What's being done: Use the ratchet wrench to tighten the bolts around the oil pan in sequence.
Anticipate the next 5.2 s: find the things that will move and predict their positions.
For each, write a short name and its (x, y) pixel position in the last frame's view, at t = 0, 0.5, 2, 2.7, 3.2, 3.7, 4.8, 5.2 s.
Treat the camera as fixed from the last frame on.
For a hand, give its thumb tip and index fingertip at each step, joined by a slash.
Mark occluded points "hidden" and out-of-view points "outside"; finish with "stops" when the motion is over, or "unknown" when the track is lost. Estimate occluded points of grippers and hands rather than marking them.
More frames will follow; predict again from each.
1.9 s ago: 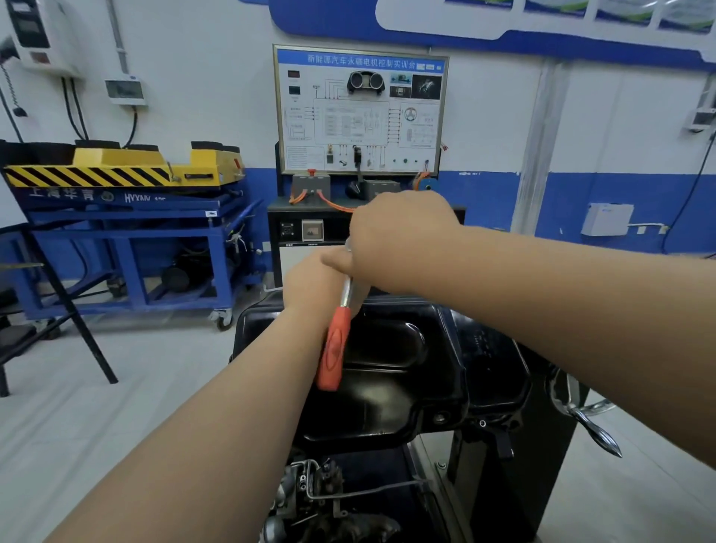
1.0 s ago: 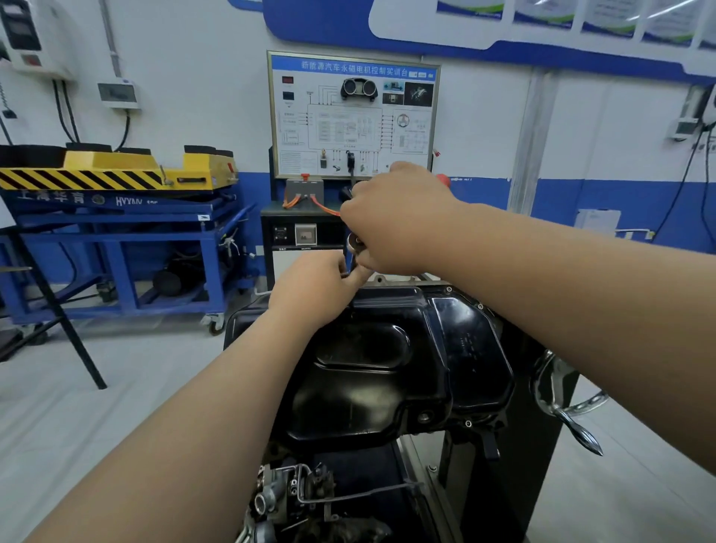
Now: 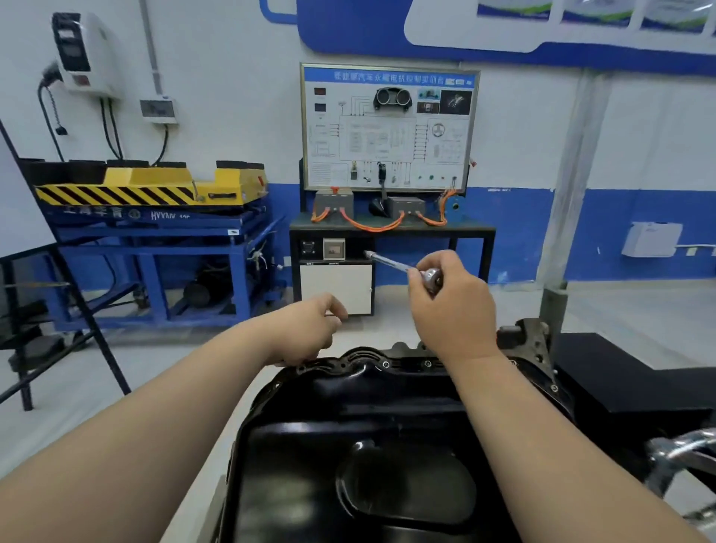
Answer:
red-handled ratchet wrench: (430, 280) (418, 312) (397, 290) (381, 308) (374, 312) (424, 328) (399, 370) (350, 302)
left hand: (334, 319)/(343, 323) (327, 341)/(342, 346) (341, 360)/(353, 362) (338, 357)/(348, 362) (336, 358)/(349, 361) (338, 351)/(339, 354) (342, 317)/(337, 314) (353, 312)/(323, 339)
right hand: (412, 269)/(419, 273) (382, 294)/(393, 293) (395, 268)/(409, 268) (349, 319)/(365, 311) (342, 320)/(362, 310) (309, 308)/(357, 321) (324, 292)/(374, 301) (342, 302)/(376, 304)

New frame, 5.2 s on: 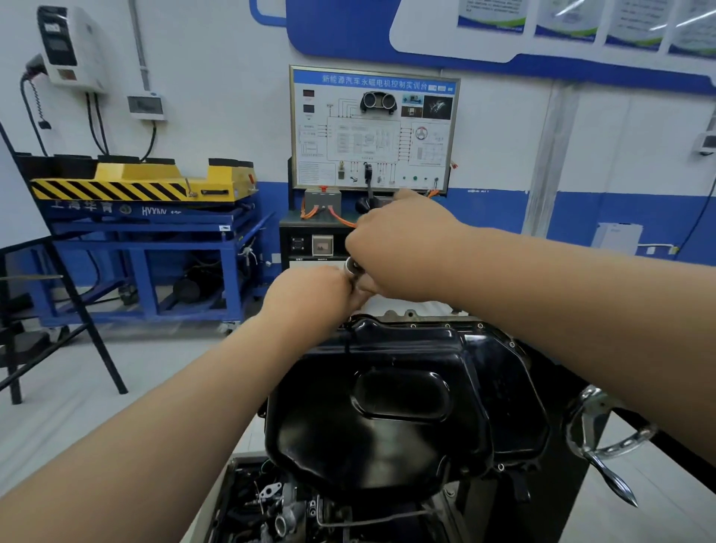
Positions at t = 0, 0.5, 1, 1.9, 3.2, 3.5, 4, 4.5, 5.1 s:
red-handled ratchet wrench: (358, 265) (403, 320) (384, 330) (394, 334) (362, 274) (382, 257) (362, 248) (363, 246) (386, 345)
left hand: (358, 277)/(336, 296) (346, 283)/(339, 293) (348, 286)/(351, 292) (360, 286)/(345, 304) (363, 282)/(339, 309) (370, 295)/(346, 312) (371, 294)/(347, 311) (367, 291)/(353, 310) (357, 297)/(353, 313)
right hand: (354, 262)/(379, 262) (345, 275)/(388, 276) (342, 278)/(397, 275) (347, 283)/(399, 276) (356, 278)/(378, 269) (373, 284)/(365, 274) (372, 275)/(357, 271) (370, 279)/(359, 271) (348, 292)/(400, 286)

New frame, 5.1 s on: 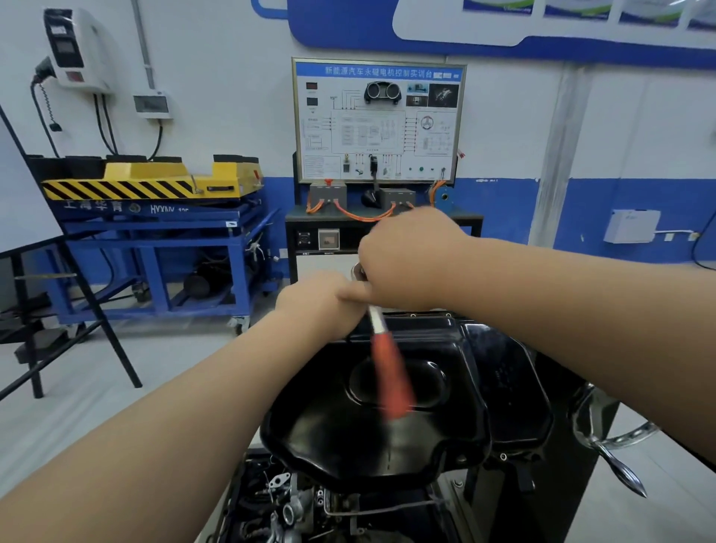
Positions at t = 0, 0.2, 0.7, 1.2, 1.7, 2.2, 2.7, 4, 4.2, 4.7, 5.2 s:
red-handled ratchet wrench: (380, 334) (363, 287) (405, 307) (385, 244) (375, 249) (360, 273) (356, 284) (362, 232) (386, 341) (355, 290) (355, 294)
left hand: (353, 287)/(348, 303) (361, 297)/(348, 310) (359, 297)/(353, 310) (361, 294)/(356, 309) (363, 289)/(353, 300) (356, 295)/(341, 309) (359, 288)/(347, 284) (359, 296)/(348, 305) (355, 298)/(346, 297) (355, 290)/(349, 301) (357, 293)/(345, 306)
right hand: (339, 281)/(393, 273) (360, 274)/(359, 262) (336, 283)/(354, 268) (360, 271)/(349, 264) (358, 280)/(356, 272) (345, 273)/(347, 266) (339, 279)/(355, 272) (360, 262)/(349, 259) (338, 297)/(387, 283) (352, 288)/(365, 274) (352, 291)/(369, 279)

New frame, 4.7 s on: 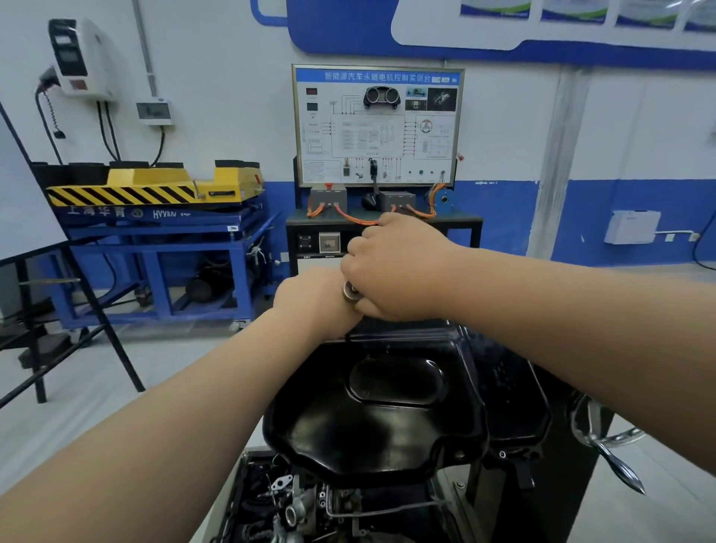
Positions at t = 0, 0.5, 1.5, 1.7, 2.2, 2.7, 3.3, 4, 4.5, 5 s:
red-handled ratchet wrench: (355, 290) (355, 294) (368, 266) (359, 267) (368, 266) (371, 266) (371, 268) (329, 249) (328, 261) (325, 260)
left hand: (354, 291)/(349, 301) (357, 294)/(345, 306) (309, 292)/(322, 290) (316, 299)/(323, 305) (320, 293)/(319, 318) (305, 310)/(314, 319) (314, 311)/(316, 319) stops
right hand: (351, 288)/(364, 275) (352, 291)/(368, 279) (349, 260)/(358, 257) (342, 261)/(352, 262) (356, 262)/(363, 265) (359, 264)/(365, 267) (359, 265)/(366, 268) (304, 255)/(315, 251) (304, 265)/(316, 262) (304, 264)/(315, 260)

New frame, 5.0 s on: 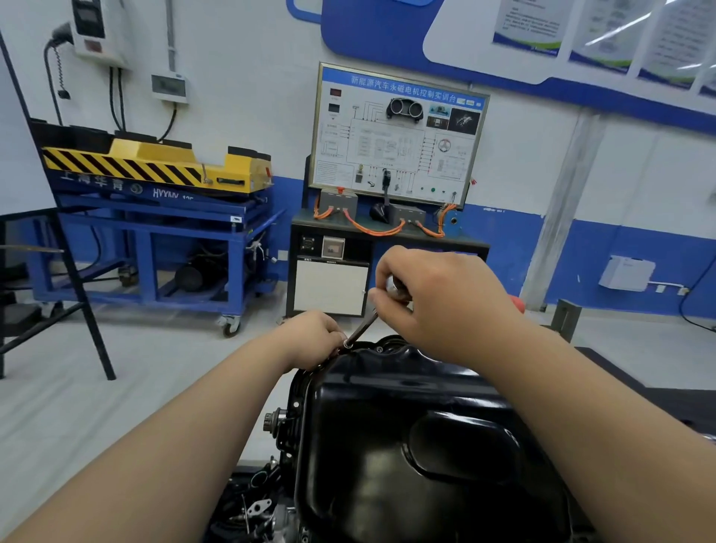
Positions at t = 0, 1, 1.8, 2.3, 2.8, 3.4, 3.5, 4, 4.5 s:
red-handled ratchet wrench: (397, 289) (424, 297) (439, 293) (439, 294) (439, 298) (427, 288) (422, 289) stops
left hand: (343, 332)/(345, 348) (321, 317)/(335, 330) (343, 309)/(329, 336) (333, 338)/(335, 346) (350, 341)/(337, 343) (344, 344)/(352, 348) (340, 343)/(350, 348) stops
right hand: (370, 290)/(384, 287) (392, 294)/(416, 293) (411, 287)/(431, 291) (411, 288)/(429, 292) (411, 290)/(430, 296) (392, 285)/(414, 290) (386, 286)/(409, 290) stops

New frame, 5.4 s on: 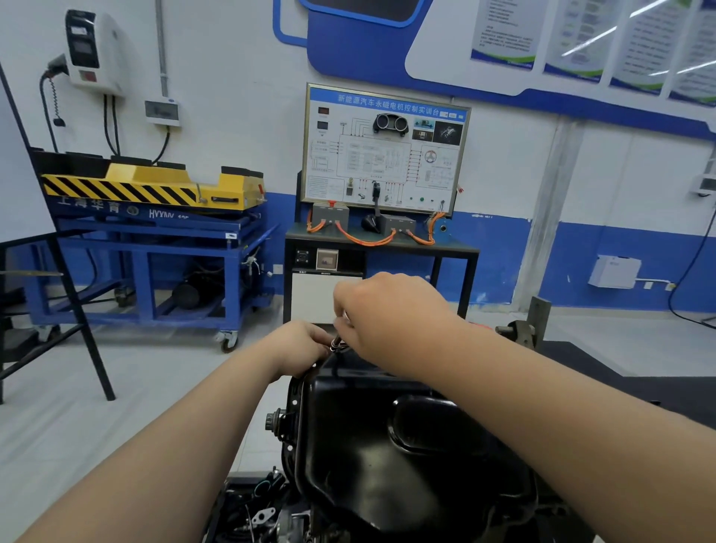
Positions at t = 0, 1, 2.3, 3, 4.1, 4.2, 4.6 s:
red-handled ratchet wrench: (349, 325) (348, 311) (400, 320) (356, 306) (380, 351) (343, 357) (336, 292)
left hand: (316, 352)/(319, 367) (345, 327)/(343, 330) (336, 300)/(321, 320) (357, 308)/(328, 325) (332, 302)/(321, 311) (331, 304)/(321, 314) (356, 302)/(318, 313)
right hand: (339, 309)/(342, 304) (326, 306)/(343, 290) (331, 303)/(373, 287) (350, 301)/(356, 293) (322, 311)/(375, 292) (316, 302)/(372, 285) (329, 304)/(357, 279)

